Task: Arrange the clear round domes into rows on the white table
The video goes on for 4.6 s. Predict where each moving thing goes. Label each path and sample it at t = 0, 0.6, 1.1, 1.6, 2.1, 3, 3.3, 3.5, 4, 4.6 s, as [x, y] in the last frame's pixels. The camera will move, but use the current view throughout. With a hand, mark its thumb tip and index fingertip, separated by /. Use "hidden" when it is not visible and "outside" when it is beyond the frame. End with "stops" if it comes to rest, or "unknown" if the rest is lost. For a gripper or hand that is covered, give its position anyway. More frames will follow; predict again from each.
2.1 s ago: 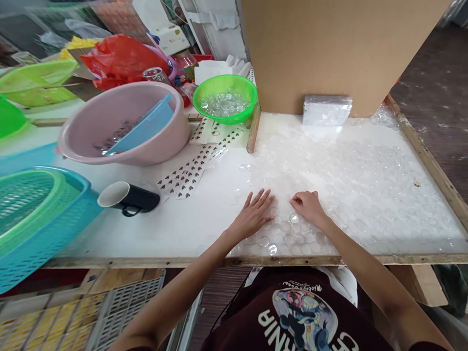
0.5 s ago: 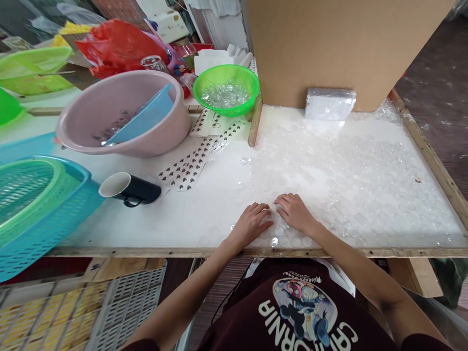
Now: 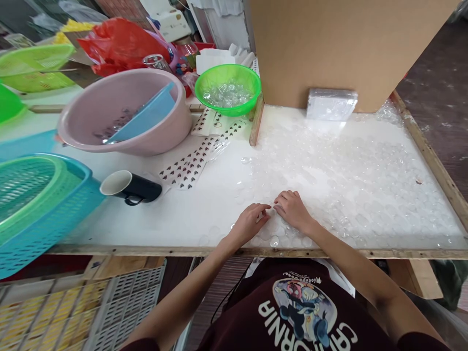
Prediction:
clear round dome: [269, 211] [265, 212] [241, 207] [234, 209] hidden hidden hidden hidden hidden hidden
clear round dome: hidden hidden hidden hidden hidden [252, 219] [243, 217] [223, 223] hidden hidden
clear round dome: hidden hidden hidden hidden hidden hidden hidden hidden [235, 229] [226, 219]
left hand: [267, 216]/[271, 209] [267, 217]/[271, 209] [245, 211]/[245, 203] [238, 209]/[240, 205] [251, 208]/[255, 204] [249, 218]/[253, 218] [245, 221]/[246, 214] [225, 225]/[225, 222] [237, 231]/[240, 228] [229, 225]/[229, 214]
right hand: [274, 206]/[274, 206] [272, 209]/[275, 207] [283, 199]/[280, 194] [270, 213]/[266, 211] [265, 223]/[266, 219] [258, 227]/[255, 221] [258, 219]/[254, 221] [262, 214]/[258, 218] [265, 225]/[261, 225] [259, 230]/[255, 228]

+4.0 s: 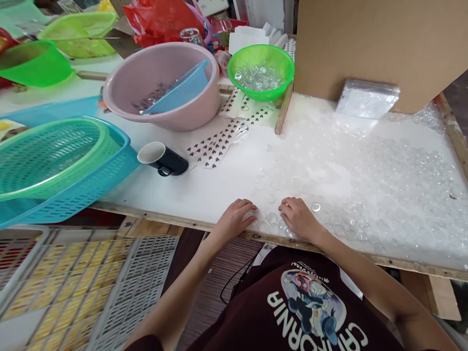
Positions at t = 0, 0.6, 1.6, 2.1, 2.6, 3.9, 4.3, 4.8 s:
clear round dome: [254, 213] [246, 202] hidden hidden hidden hidden hidden hidden
left hand: [256, 215]/[258, 212] [248, 208]/[249, 197] [277, 215]/[281, 212] [271, 209]/[269, 208] [271, 211]/[274, 207] [250, 204]/[253, 200] [241, 210]/[244, 206] [255, 217]/[255, 216]
right hand: [282, 213]/[279, 212] [277, 217]/[272, 215] [291, 207]/[286, 204] [288, 208]/[282, 204] [289, 205]/[285, 205] [274, 212]/[275, 210] [274, 212]/[274, 213] [284, 198]/[282, 199]

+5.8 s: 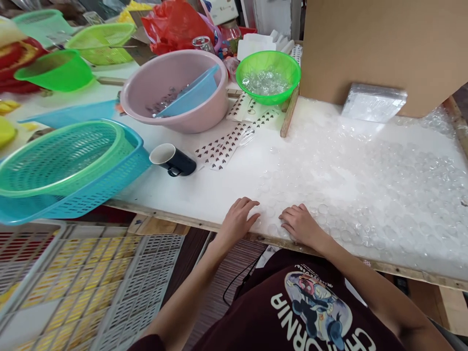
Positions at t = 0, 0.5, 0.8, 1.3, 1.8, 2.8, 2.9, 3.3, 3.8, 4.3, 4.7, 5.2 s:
clear round dome: hidden hidden hidden hidden hidden [245, 217] [239, 215] [238, 213] [233, 207] hidden hidden hidden
left hand: [257, 213]/[260, 206] [259, 226]/[260, 221] [261, 217]/[264, 217] [257, 222]/[264, 211] [260, 225]/[260, 223] [238, 221]/[249, 218] [235, 218]/[242, 214] [237, 215]/[238, 212] [235, 206]/[236, 206] [234, 212]/[227, 210] [229, 218]/[231, 213] [229, 209]/[228, 208]
right hand: [282, 224]/[280, 223] [282, 215]/[278, 213] [270, 220]/[269, 214] [262, 220]/[259, 210] [282, 216]/[280, 207] [274, 219]/[269, 222] [275, 219]/[269, 221] [256, 221]/[253, 222] [244, 224]/[242, 222] [268, 213]/[264, 211] [318, 209]/[314, 206] [331, 213]/[326, 209]

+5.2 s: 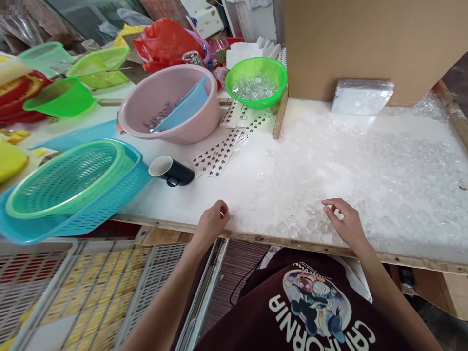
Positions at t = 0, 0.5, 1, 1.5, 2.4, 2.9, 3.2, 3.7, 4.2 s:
left hand: [227, 213]/[227, 213] [227, 214]/[231, 209] [233, 211]/[233, 202] [268, 219]/[272, 191] [296, 207]/[300, 187] [309, 214]/[315, 211] [312, 209]/[318, 209] [306, 210]/[309, 212] [313, 211]/[317, 205]
right hand: [325, 208]/[321, 205] [331, 210]/[326, 208] [334, 211]/[329, 208] [340, 211]/[334, 209] [327, 207]/[322, 203] [320, 210]/[317, 209] [329, 202]/[327, 196] [343, 198]/[338, 194] [329, 202]/[326, 194]

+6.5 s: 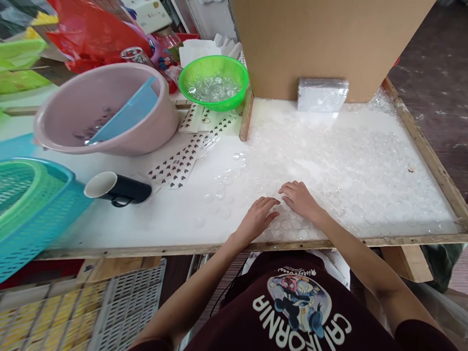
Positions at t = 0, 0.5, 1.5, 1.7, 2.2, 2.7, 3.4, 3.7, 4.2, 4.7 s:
clear round dome: hidden [269, 207] [213, 228] [211, 228] [206, 233] hidden hidden hidden hidden hidden
clear round dome: hidden hidden hidden hidden hidden hidden hidden [252, 234] [238, 226] [234, 229]
left hand: [277, 212]/[281, 206] [270, 211]/[271, 203] [218, 231]/[219, 223] [217, 230]/[216, 222] [211, 234]/[210, 229] [222, 228]/[223, 226] [249, 237]/[250, 236] [249, 239]/[249, 236] [238, 226]/[241, 225] [238, 236]/[234, 228]
right hand: [283, 196]/[278, 195] [278, 201]/[278, 202] [269, 212]/[266, 211] [268, 210]/[268, 213] [274, 207]/[273, 208] [278, 205]/[275, 207] [270, 225]/[268, 223] [260, 238]/[259, 234] [260, 231]/[255, 229] [256, 237]/[254, 237]

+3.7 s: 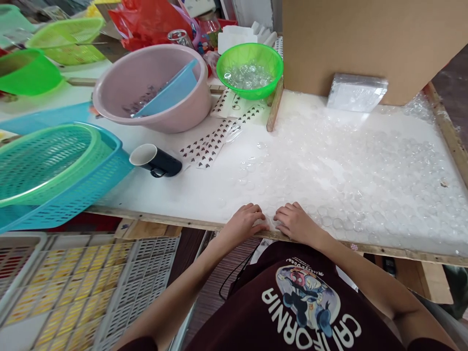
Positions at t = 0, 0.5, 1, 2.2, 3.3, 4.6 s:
clear round dome: [268, 221] [257, 211] [252, 214] hidden hidden hidden
left hand: [266, 225]/[265, 223] [257, 211]/[259, 210] [254, 221]/[252, 213] [251, 216]/[257, 217] [255, 215]/[259, 213] [265, 222]/[273, 217]

